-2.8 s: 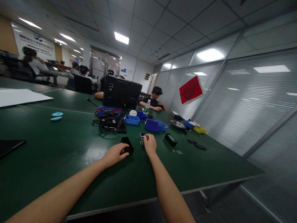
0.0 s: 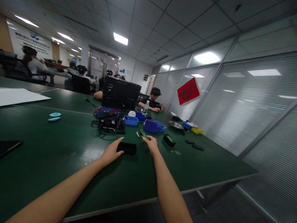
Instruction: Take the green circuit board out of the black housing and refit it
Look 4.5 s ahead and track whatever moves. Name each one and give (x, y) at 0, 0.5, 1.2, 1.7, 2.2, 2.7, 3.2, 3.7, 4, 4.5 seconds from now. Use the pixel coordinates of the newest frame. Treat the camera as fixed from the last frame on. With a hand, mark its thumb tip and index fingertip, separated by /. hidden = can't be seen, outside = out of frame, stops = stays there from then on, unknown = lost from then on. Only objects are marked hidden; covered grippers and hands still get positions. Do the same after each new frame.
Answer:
black plastic housing: (127, 148) (127, 148) (127, 149) (127, 148) (127, 148) (128, 146) (143, 141) (139, 140) (138, 140) (134, 140)
green circuit board: (142, 136) (133, 138) (129, 141) (129, 143) (127, 145) (128, 143) (144, 138) (139, 138) (135, 140) hidden
right hand: (143, 139)/(145, 136) (137, 144)/(136, 137) (134, 147)/(133, 140) (132, 147)/(131, 141) (131, 147)/(130, 142) (130, 150)/(132, 144) (144, 139)/(147, 140) (140, 142)/(143, 139) (138, 144)/(142, 137) (134, 145)/(136, 138)

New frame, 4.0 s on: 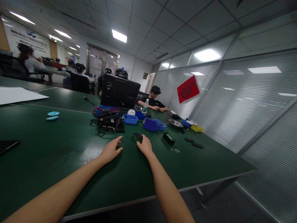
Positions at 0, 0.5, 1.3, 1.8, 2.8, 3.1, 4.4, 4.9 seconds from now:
black plastic housing: (137, 138) (134, 138) (132, 140) (126, 143) (123, 141) (124, 142) (100, 136) (70, 131)
left hand: (121, 148)/(122, 137) (121, 148)/(122, 137) (121, 149)/(123, 137) (122, 148)/(122, 137) (125, 150)/(128, 142) (125, 151)/(129, 143) (103, 143)/(103, 141) (78, 135)/(74, 133)
right hand: (138, 142)/(141, 135) (134, 143)/(135, 136) (138, 137)/(137, 135) (129, 142)/(128, 139) (128, 143)/(125, 141) (128, 142)/(126, 141) (130, 140)/(128, 139) (130, 140)/(128, 140)

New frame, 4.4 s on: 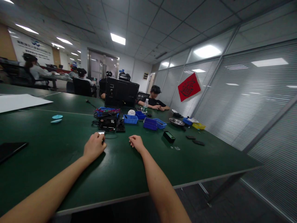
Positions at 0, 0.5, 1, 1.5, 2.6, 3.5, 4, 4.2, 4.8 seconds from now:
black plastic housing: (101, 136) (72, 132) (64, 132) (68, 132) (115, 138) (141, 135) (131, 136) (130, 137) (131, 140)
left hand: (104, 142)/(104, 141) (80, 136)/(77, 134) (71, 132)/(58, 129) (74, 134)/(64, 136) (118, 143)/(112, 136) (131, 147)/(130, 136) (133, 143)/(131, 136) (133, 144)/(131, 146) (135, 151)/(135, 148)
right hand: (130, 139)/(129, 139) (130, 140)/(128, 139) (130, 140)/(128, 139) (130, 141)/(127, 140) (128, 140)/(127, 141) (140, 136)/(144, 133) unknown

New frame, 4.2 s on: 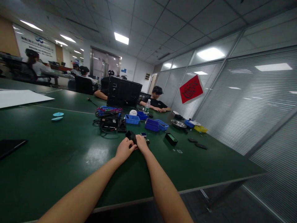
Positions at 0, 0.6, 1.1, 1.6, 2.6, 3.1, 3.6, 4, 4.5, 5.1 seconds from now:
green circuit board: (145, 137) (143, 136) (139, 136) (141, 138) (137, 137) (138, 132) (133, 136) stops
left hand: (135, 145)/(133, 147) (136, 152)/(136, 149) (137, 150)/(135, 141) (134, 148)/(137, 142) (132, 147)/(131, 139) (131, 146)/(130, 140) (131, 144)/(126, 135) stops
right hand: (137, 136)/(134, 138) (139, 137)/(144, 134) (139, 137)/(140, 134) (143, 136)/(143, 137) (138, 142)/(137, 135) (139, 133)/(140, 130) (135, 138)/(134, 133) (134, 139)/(134, 133) stops

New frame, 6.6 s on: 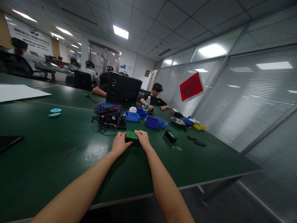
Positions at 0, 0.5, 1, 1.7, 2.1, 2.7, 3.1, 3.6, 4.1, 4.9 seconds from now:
black plastic housing: (132, 140) (132, 139) (131, 138) (131, 138) (131, 138) (131, 139) (137, 135) (137, 136) (138, 136) (135, 136)
green circuit board: (132, 135) (132, 135) (133, 131) (132, 134) (131, 135) (131, 137) (138, 133) (139, 132) hidden hidden
right hand: (135, 131)/(134, 135) (132, 139)/(133, 131) (133, 136)/(134, 129) (133, 138)/(133, 132) (132, 138)/(132, 132) (134, 136)/(135, 132) (137, 138)/(140, 133) (138, 135)/(140, 134) (141, 134)/(142, 135) (136, 134)/(138, 133)

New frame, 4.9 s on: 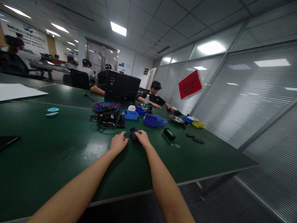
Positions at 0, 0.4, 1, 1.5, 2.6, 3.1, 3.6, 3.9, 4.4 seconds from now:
black plastic housing: (134, 134) (134, 135) (134, 134) (135, 136) (124, 135) (117, 138) (75, 135) (67, 132) (66, 131)
left hand: (127, 139)/(126, 132) (127, 139)/(126, 133) (127, 139)/(126, 133) (128, 138)/(126, 132) (127, 141)/(129, 135) (120, 145)/(123, 138) (81, 139)/(78, 130) (69, 135)/(62, 128) (70, 133)/(59, 127)

